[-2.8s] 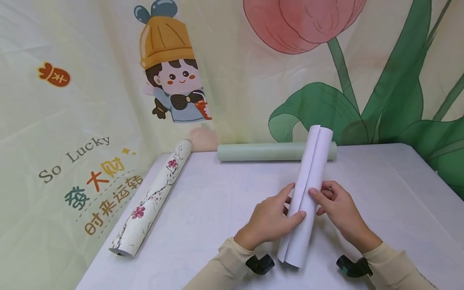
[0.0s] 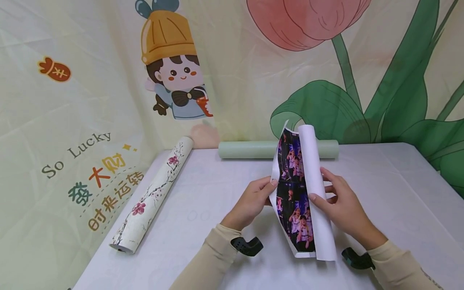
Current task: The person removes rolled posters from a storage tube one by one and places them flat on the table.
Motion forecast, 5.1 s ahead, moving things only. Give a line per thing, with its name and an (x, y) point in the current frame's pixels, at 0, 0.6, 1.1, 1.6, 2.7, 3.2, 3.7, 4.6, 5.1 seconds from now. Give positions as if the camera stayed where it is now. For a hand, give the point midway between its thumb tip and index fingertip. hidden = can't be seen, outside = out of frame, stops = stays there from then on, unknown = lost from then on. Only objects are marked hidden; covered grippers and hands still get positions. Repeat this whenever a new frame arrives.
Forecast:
glossy group photo poster: (299, 190) (298, 182) (298, 177) (297, 177) (298, 179) (295, 175) (298, 166) (299, 171) (300, 176)
left hand: (267, 184) (262, 181) (256, 174) (248, 170) (246, 168) (237, 158) (245, 164) (244, 166) (247, 172)
right hand: (301, 180) (307, 178) (316, 173) (324, 172) (326, 169) (320, 172) (327, 172) (330, 173) (327, 175)

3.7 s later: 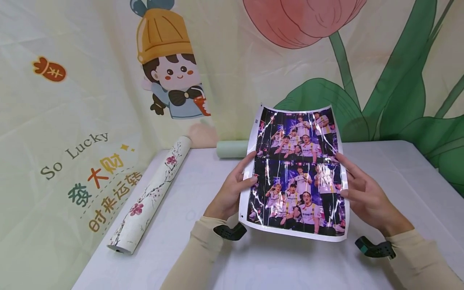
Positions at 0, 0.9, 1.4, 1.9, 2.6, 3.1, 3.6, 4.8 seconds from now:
glossy group photo poster: (295, 165) (297, 170) (298, 176) (297, 173) (297, 177) (293, 181) (294, 186) (298, 191)

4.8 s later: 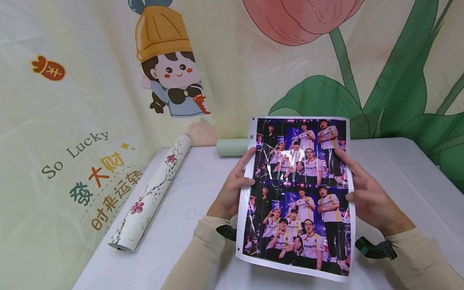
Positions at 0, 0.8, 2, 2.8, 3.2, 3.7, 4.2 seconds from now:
glossy group photo poster: (298, 189) (300, 194) (304, 196) (300, 191) (309, 185) stops
left hand: (242, 164) (242, 160) (250, 162) (240, 157) (247, 161) (251, 163) (267, 175)
right hand: (328, 172) (329, 163) (325, 168) (324, 165) (335, 160) (322, 167) (317, 169)

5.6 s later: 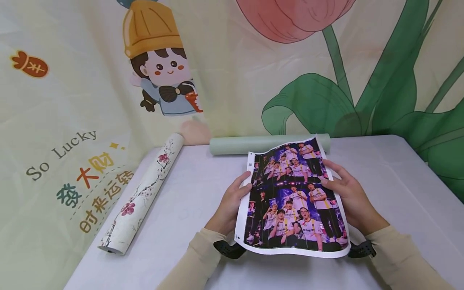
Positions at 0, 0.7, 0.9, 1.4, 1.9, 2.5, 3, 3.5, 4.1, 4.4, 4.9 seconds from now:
glossy group photo poster: (291, 189) (258, 210) (249, 209) (231, 209) (220, 208) (217, 208) (207, 206) (208, 205) (200, 204) (205, 201) (205, 201)
left hand: (237, 176) (208, 190) (201, 191) (187, 193) (178, 190) (180, 191) (170, 188) (172, 187) (170, 184) (166, 171) (187, 147)
right hand: (310, 167) (275, 180) (264, 180) (255, 186) (250, 189) (244, 197) (244, 196) (253, 191) (284, 169) (307, 154) (323, 147)

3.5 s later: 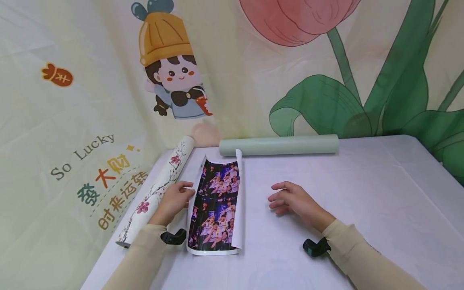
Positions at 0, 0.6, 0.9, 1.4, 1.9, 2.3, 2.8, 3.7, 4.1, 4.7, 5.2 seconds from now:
pale green storage tube: (279, 146) (279, 146) (279, 146) (279, 146) (279, 146) (276, 145) (278, 148) (276, 138) (279, 136) (279, 141) (271, 138)
left hand: (184, 187) (182, 184) (177, 171) (197, 148) (209, 144) (212, 143) (214, 145) (198, 138) (195, 145) (192, 149) (186, 145)
right hand: (261, 190) (292, 170) (314, 154) (331, 147) (328, 145) (326, 146) (323, 148) (336, 140) (344, 140) (338, 144) (334, 146)

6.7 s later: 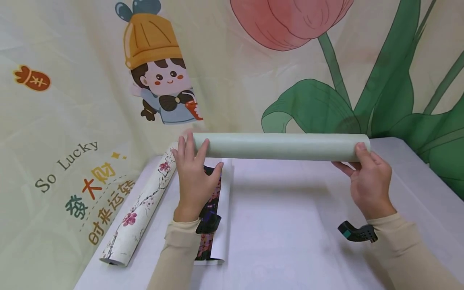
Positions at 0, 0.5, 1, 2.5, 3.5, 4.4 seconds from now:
pale green storage tube: (276, 147) (268, 154) (255, 163) (239, 170) (233, 169) (229, 168)
rolled white poster: hidden hidden hidden hidden (329, 157) (340, 147)
left hand: (204, 152) (221, 161) (230, 170) (223, 171) (217, 170) (216, 169)
right hand: (340, 142) (332, 145) (318, 151) (294, 179) (308, 170) (340, 151)

